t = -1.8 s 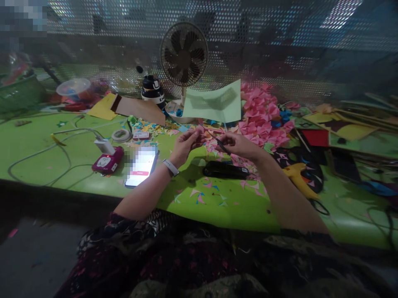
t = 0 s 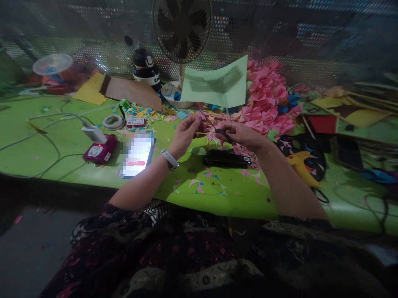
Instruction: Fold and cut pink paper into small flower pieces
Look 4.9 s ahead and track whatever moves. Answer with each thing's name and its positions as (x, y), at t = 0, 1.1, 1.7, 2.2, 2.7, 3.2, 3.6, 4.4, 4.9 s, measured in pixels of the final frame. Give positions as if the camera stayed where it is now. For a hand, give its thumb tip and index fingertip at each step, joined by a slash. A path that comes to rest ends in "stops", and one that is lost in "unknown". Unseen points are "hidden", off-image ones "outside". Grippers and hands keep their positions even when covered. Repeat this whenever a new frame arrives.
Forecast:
black-handled scissors: (223, 134) (223, 134) (223, 135) (222, 134) (222, 136) (221, 135) (221, 135) (229, 129) (228, 130)
right hand: (213, 137)/(218, 136) (212, 136)/(221, 134) (213, 138)/(220, 135) (212, 138)/(221, 136) (209, 137)/(218, 137) (209, 136)/(220, 137) (210, 136)/(221, 138) (230, 133)/(233, 133) (229, 135)/(233, 134)

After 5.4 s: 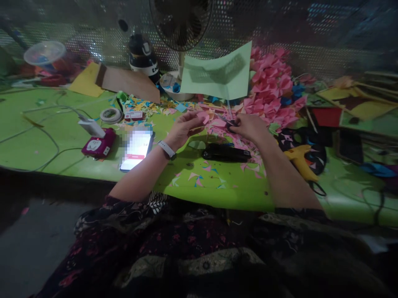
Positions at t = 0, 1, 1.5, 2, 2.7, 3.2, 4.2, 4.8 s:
black-handled scissors: (229, 123) (225, 127) (227, 136) stops
small pink paper piece: (203, 117) (202, 112) (195, 111) (200, 113) (204, 115) (207, 115) (209, 117) (210, 120)
small pale green paper piece: (197, 145) (197, 145) (197, 145) (201, 125) (215, 121) (215, 120) (211, 115) (210, 119)
left hand: (203, 118)/(202, 114) (202, 116)/(199, 112) (196, 112)/(194, 109) (198, 110)/(196, 109) (208, 117)/(205, 108) (205, 113)/(203, 108) (208, 115)/(203, 112) (211, 117)/(206, 118)
right hand: (230, 128)/(234, 126) (227, 134)/(233, 131) (203, 139)/(208, 136) (197, 130)/(201, 124) (210, 112)/(214, 111) (206, 119)/(214, 124) stops

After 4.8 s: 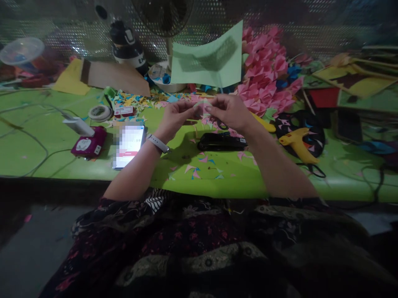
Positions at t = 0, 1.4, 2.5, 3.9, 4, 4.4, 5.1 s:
small pink paper piece: (202, 108) (202, 109) (197, 136) (197, 140) (197, 140) (197, 140) hidden
left hand: (203, 105)/(198, 107) (203, 108)/(196, 111) (201, 138)/(194, 137) (202, 143)/(195, 140) stops
right hand: (201, 108)/(208, 110) (201, 110)/(210, 111) (195, 122)/(199, 118) (189, 122)/(191, 127) stops

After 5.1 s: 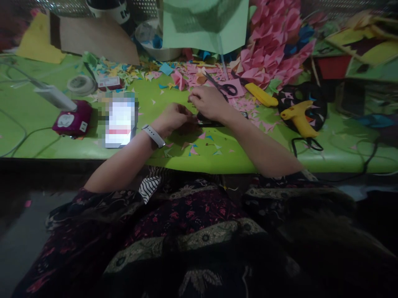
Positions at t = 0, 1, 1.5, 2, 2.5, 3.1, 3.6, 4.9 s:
small pink paper piece: hidden hidden hidden hidden hidden (188, 80) (191, 74) (198, 84)
small pale green paper piece: hidden hidden hidden hidden hidden hidden (198, 77) (190, 79)
black stapler: (219, 120) (217, 120) (215, 121) (215, 121) (218, 119) (219, 98) hidden (209, 94)

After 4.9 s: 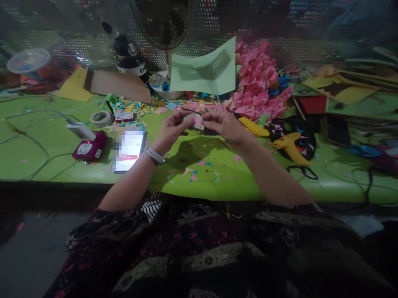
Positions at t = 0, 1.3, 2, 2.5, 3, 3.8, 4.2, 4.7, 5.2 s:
left hand: (196, 119)/(193, 115) (198, 122)/(195, 117) (197, 121)/(196, 114) (196, 121)/(196, 114) (200, 127)/(200, 117) stops

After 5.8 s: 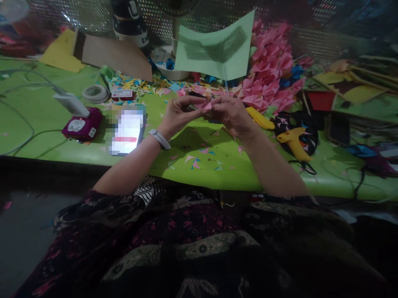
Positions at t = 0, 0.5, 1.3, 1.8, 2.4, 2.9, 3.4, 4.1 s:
left hand: (209, 113)/(206, 101) (202, 103)/(202, 89) (203, 99)/(197, 94) (202, 103)/(200, 99) (199, 104)/(197, 103) (200, 102)/(196, 103) (201, 105)/(197, 105) (206, 103)/(198, 106)
right hand: (208, 100)/(211, 106) (206, 105)/(209, 108) (204, 113)/(200, 114) (206, 112)/(199, 112) (205, 110)/(200, 109) (205, 112)/(200, 110) (202, 111)/(203, 114) (200, 113)/(201, 114)

